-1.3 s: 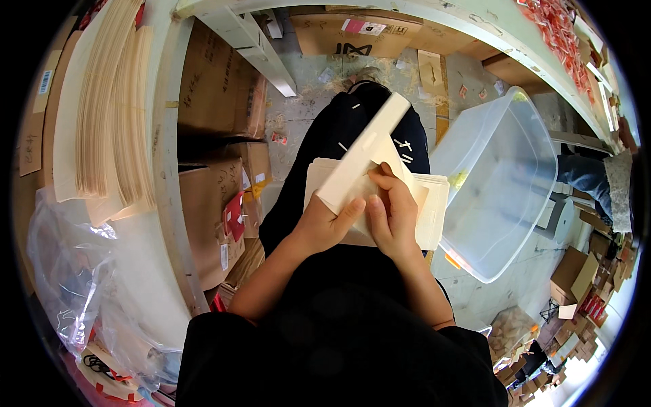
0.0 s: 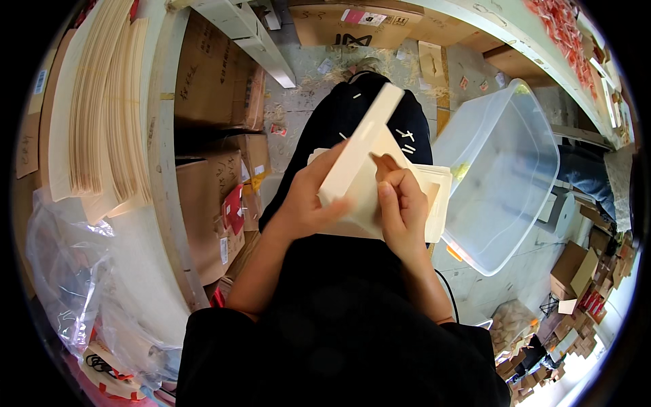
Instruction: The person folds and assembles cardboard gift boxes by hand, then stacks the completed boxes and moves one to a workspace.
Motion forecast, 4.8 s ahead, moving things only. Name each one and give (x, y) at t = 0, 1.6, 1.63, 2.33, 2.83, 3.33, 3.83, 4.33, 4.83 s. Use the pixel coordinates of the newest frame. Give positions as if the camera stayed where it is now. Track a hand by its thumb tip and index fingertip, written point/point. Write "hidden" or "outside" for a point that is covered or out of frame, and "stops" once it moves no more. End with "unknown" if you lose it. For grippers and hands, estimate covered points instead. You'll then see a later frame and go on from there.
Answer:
cream cardboard gift box: (366, 163) (343, 199) (343, 199) (345, 200) (345, 203) (328, 195) (318, 184) (347, 171) (350, 180)
left hand: (344, 208)/(349, 144) (281, 183)/(330, 162) (282, 185)/(330, 161) (288, 218)/(327, 170) (317, 210)/(321, 168) (265, 169)/(290, 144) (295, 163)/(287, 133) (314, 169)/(316, 129) (324, 156)/(325, 159)
right hand: (375, 189)/(379, 194) (314, 253)/(317, 218) (314, 253)/(315, 217) (315, 260)/(318, 233) (328, 243)/(326, 223) (392, 207)/(407, 176) (353, 211)/(349, 181) (393, 164)/(379, 163) (381, 170)/(378, 168)

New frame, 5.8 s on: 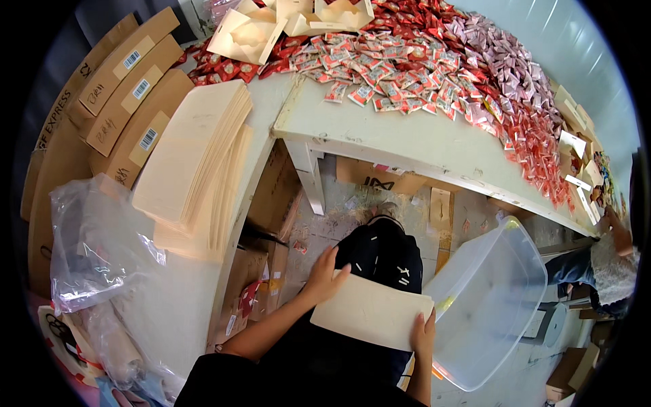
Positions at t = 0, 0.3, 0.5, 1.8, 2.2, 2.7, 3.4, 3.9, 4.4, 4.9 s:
cream cardboard gift box: (372, 310) (371, 311) (374, 308) (350, 257) (362, 265) (354, 279) (370, 317) (391, 312) (368, 260) (369, 264)
left hand: (348, 265)/(337, 245) (338, 276)/(331, 258) (315, 260)/(323, 244) (363, 294)/(365, 281) (362, 290)/(366, 273) (365, 309)/(368, 302) (398, 377)/(404, 385) (341, 274)/(346, 263) (333, 257)/(326, 235) (375, 291)/(383, 279)
right hand: (420, 316)/(435, 308) (421, 319)/(435, 306) (433, 317)/(428, 312) (414, 295)/(427, 279) (416, 310)/(418, 282) (416, 310)/(426, 286) (433, 317)/(429, 322) (453, 320)/(445, 313) (431, 287)/(422, 281) (415, 306)/(407, 282)

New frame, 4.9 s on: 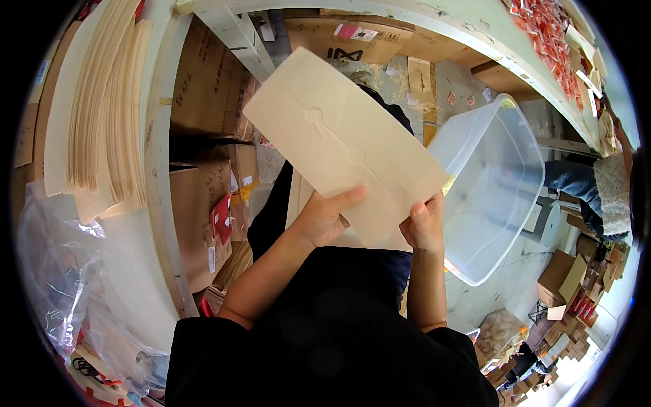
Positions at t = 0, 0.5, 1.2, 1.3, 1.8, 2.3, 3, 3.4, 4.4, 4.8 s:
cream cardboard gift box: (344, 148) (330, 138) (327, 129) (327, 129) (338, 133) (324, 124) (312, 129) (338, 140) (364, 104) (338, 98)
left hand: (360, 184)/(368, 166) (382, 211)/(384, 184) (373, 200)/(377, 177) (373, 199)/(377, 176) (365, 188)/(376, 168) (370, 187)/(376, 165) (381, 193)/(380, 174) (295, 189)/(326, 156) (302, 152)/(339, 144) (342, 173)/(342, 163)
right hand: (422, 205)/(402, 167) (399, 179)/(390, 177) (391, 191)/(391, 172) (391, 189)/(392, 173) (391, 184)/(389, 180) (390, 186)/(386, 177) (431, 144)/(407, 151) (450, 138)/(428, 152) (361, 189)/(354, 173) (379, 178)/(383, 163)

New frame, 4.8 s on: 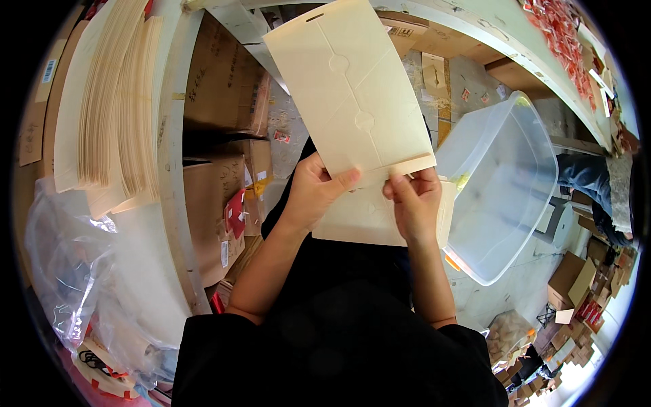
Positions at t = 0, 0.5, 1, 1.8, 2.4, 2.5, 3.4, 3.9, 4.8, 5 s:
cream cardboard gift box: (353, 94) (323, 111) (323, 112) (362, 131) (341, 165) (346, 168) (350, 150) (349, 160) (333, 201) (348, 201)
left hand: (357, 170)/(357, 159) (364, 189)/(363, 162) (364, 193)/(363, 164) (365, 210)/(368, 176) (331, 188)/(343, 162) (340, 196)/(351, 169) (339, 172)/(339, 160) (316, 159)/(323, 139) (320, 146)/(364, 150) (331, 146)/(366, 161)
right hand: (395, 174)/(398, 160) (388, 175)/(385, 158) (387, 177)/(393, 151) (434, 155)/(424, 128) (339, 194)/(398, 127) (344, 194)/(403, 131) (335, 179)/(360, 138) (369, 178)/(371, 183) (327, 241)/(334, 219) (329, 238)/(327, 205)

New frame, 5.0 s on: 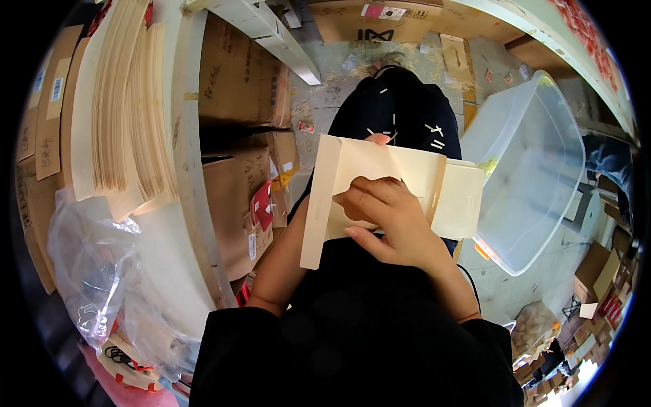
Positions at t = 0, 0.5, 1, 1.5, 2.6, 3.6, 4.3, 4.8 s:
cream cardboard gift box: (371, 191) (376, 189) (358, 177) (348, 172) hidden hidden hidden hidden
cream cardboard gift box: hidden hidden hidden hidden hidden (405, 197) (345, 151) (373, 126)
left hand: (353, 135)/(389, 148) (310, 176)/(363, 140) (330, 161)/(337, 120) (337, 177)/(322, 128) unknown
right hand: (353, 230)/(350, 196) (352, 241)/(342, 207) (409, 208)/(420, 179) (385, 187)/(393, 150) (447, 189)/(453, 139) (465, 204)/(481, 184) (437, 233)/(415, 183) (434, 174)/(425, 166)

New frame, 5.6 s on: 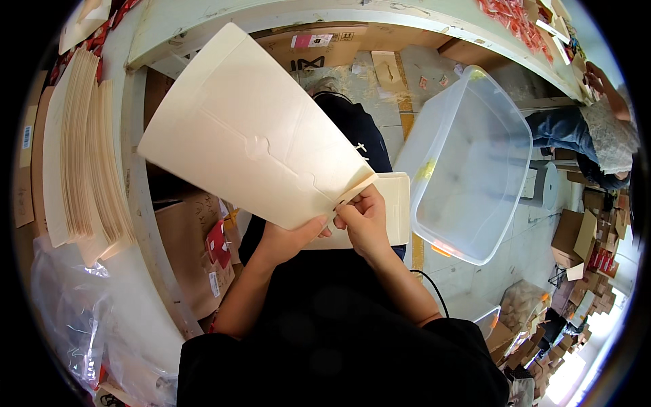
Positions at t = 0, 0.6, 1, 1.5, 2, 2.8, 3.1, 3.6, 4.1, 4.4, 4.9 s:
cream cardboard gift box: (259, 137) (300, 179) (320, 207) (338, 160) (325, 117) (299, 128) (288, 127) (292, 119) (288, 127) (303, 149) (315, 188)
left hand: (323, 215)/(325, 202) (239, 227)/(296, 186) (216, 211)/(264, 195) (257, 181)/(274, 171) (304, 195)/(309, 186) (318, 216)/(319, 185) (323, 213)/(323, 189) (317, 205)/(316, 173) (302, 180)/(295, 149) (306, 178)/(300, 149) (309, 211)/(314, 176)
right hand: (339, 207)/(338, 188) (406, 165)/(394, 165) (421, 169)/(411, 178) (435, 166)/(405, 162) (349, 207)/(343, 202) (337, 215)/(331, 204) (337, 201)/(333, 190) (339, 202)/(337, 201) (357, 175)/(357, 164) (335, 170)/(376, 102) (316, 197)/(346, 127)

